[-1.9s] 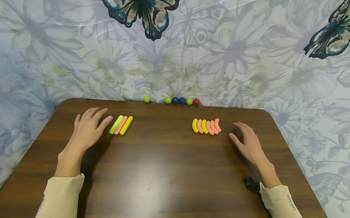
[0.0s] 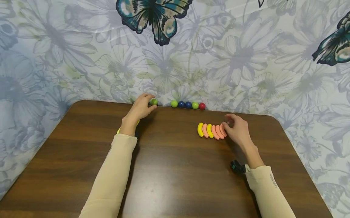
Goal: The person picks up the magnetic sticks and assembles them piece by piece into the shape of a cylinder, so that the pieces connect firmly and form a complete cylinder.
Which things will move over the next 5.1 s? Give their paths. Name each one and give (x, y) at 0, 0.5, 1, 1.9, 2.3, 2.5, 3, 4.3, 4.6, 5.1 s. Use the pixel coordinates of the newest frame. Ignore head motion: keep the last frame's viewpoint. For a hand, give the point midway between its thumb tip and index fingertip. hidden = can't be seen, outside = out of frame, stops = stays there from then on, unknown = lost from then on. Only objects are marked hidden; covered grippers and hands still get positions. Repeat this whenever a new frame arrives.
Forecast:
green magnetic ball: (154, 102) (155, 103) (154, 107) (155, 109) (156, 111) (155, 112) (156, 113) (164, 126) (164, 127) (167, 125)
pink curved magnetic stick: (223, 130) (222, 130) (222, 130) (227, 129) (221, 126) (213, 125) (183, 127) (171, 134) stops
left hand: (151, 102) (153, 105) (152, 107) (152, 109) (153, 111) (153, 112) (154, 112) (162, 124) (163, 125) (165, 126)
right hand: (220, 119) (220, 121) (221, 123) (223, 129) (216, 126) (208, 126) (179, 127) (165, 136) stops

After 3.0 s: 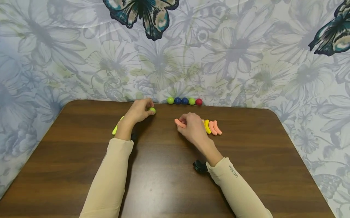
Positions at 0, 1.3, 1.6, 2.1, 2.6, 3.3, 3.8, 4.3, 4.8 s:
green magnetic ball: (152, 111) (160, 123) (161, 125) (163, 122) (162, 121) (161, 119) stops
pink curved magnetic stick: (180, 124) (167, 132) (167, 132) (167, 132) (161, 131) (156, 131) stops
left hand: (150, 110) (158, 122) (159, 123) (161, 123) (158, 123) stops
right hand: (175, 125) (162, 134) (161, 134) (162, 133) (159, 133) (173, 120) (186, 106) (192, 98) (192, 103)

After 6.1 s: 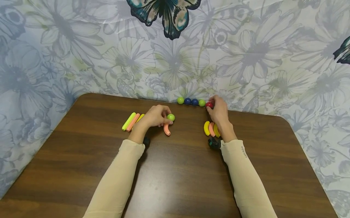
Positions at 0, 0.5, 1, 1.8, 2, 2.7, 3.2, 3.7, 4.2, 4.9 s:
red magnetic ball: (209, 105) (208, 111) (199, 117) (176, 130) (174, 131) (170, 134) stops
right hand: (204, 104) (202, 110) (193, 117) (170, 131) (167, 132) (165, 134) (165, 133) (184, 124) (215, 119) (225, 129)

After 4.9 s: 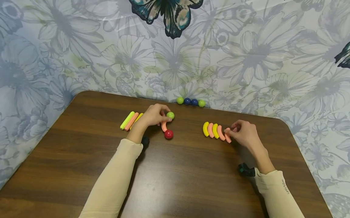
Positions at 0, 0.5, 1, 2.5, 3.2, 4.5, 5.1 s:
pink curved magnetic stick: (227, 136) (231, 133) (220, 125) (175, 139) stops
right hand: (224, 130) (226, 133) (211, 124) (167, 140) (180, 127) (216, 126) (217, 127)

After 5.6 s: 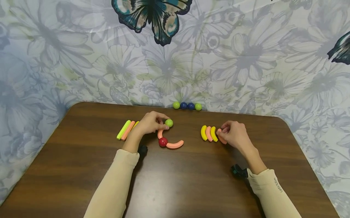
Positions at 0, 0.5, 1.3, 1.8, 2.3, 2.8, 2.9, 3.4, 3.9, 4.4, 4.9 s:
pink curved magnetic stick: (221, 137) (220, 132) (197, 124) (178, 126) (177, 128) (180, 130) (179, 129) (178, 132) (179, 128) (180, 130) (181, 131)
right hand: (216, 130) (216, 132) (189, 123) (172, 124) (171, 127) (172, 124) (173, 124) (171, 126) (173, 128) (174, 129) (186, 113)

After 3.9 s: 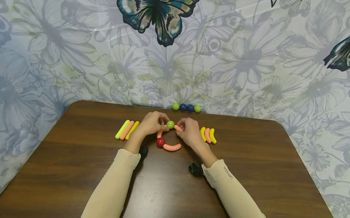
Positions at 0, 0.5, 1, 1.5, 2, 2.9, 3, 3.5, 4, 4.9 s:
green magnetic ball: (197, 108) (197, 108) (197, 109) (197, 109) (199, 111) (195, 128) (194, 132) (186, 144) (183, 143) (183, 142)
right hand: (172, 128) (173, 130) (186, 114) (190, 108) (193, 109) (189, 127) (188, 132) (180, 144) (177, 145) (176, 144)

